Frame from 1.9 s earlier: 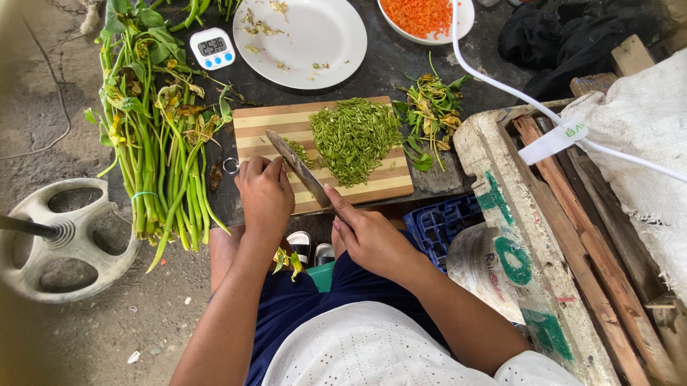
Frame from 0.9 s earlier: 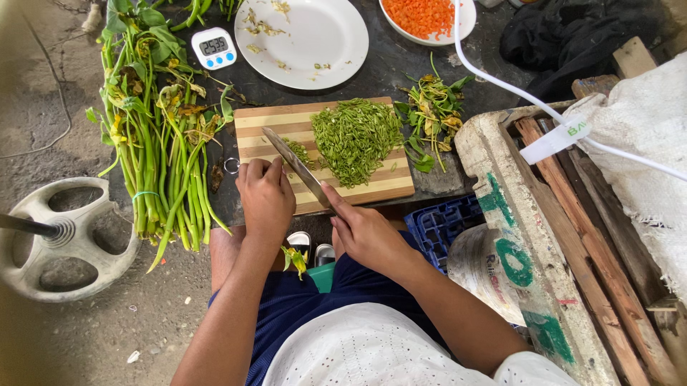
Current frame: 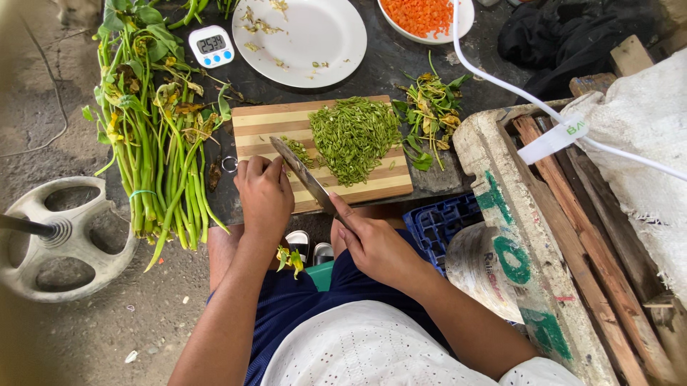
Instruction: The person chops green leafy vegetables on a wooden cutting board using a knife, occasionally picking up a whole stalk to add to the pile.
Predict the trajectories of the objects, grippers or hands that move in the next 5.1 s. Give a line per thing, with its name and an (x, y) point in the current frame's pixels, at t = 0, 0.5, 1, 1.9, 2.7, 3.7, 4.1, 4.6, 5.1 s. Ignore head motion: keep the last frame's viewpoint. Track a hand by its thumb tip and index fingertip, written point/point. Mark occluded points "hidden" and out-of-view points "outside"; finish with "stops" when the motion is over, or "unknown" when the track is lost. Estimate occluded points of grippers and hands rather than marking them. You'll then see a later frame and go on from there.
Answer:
kitchen knife: (308, 180) (291, 160) (301, 169) (287, 154) (300, 169) (293, 164) (297, 166) (300, 168) (306, 178)
right hand: (340, 231)/(332, 189) (321, 210)/(315, 165) (331, 220)/(326, 176) (316, 206)/(310, 162) (331, 219)/(325, 175) (323, 213)/(317, 169) (328, 214)/(321, 171) (331, 220)/(326, 176) (338, 227)/(331, 183)

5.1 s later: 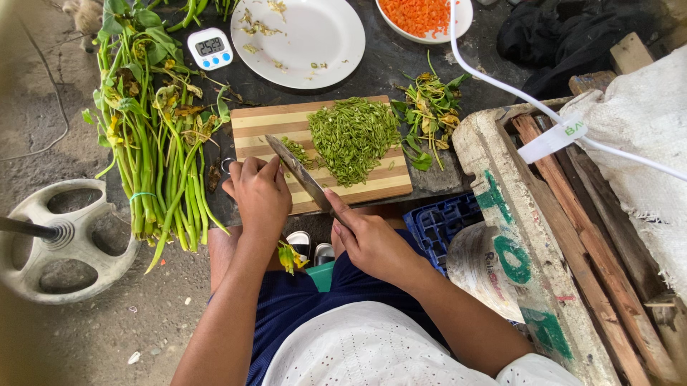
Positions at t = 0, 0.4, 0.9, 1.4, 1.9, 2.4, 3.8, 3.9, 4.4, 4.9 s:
kitchen knife: (304, 179) (282, 157) (300, 166) (299, 171) (290, 162) (298, 170) (287, 160) (288, 162) (300, 171) (307, 185)
right hand: (335, 228)/(328, 184) (311, 207)/(303, 162) (331, 215)/(326, 172) (331, 223)/(325, 180) (320, 213)/(314, 169) (331, 219)/(324, 176) (313, 211)/(308, 167) (322, 217)/(315, 173) (333, 223)/(325, 179) (341, 238)/(331, 194)

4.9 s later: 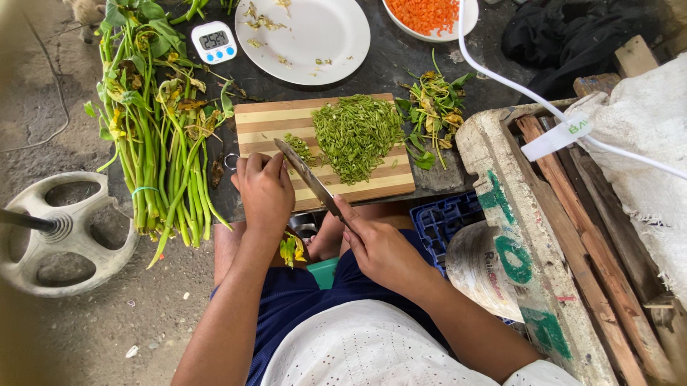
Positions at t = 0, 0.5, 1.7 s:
kitchen knife: (312, 181) (297, 162) (309, 177)
right hand: (345, 235)/(336, 191) (326, 216)/(320, 172) (341, 230)/(334, 187)

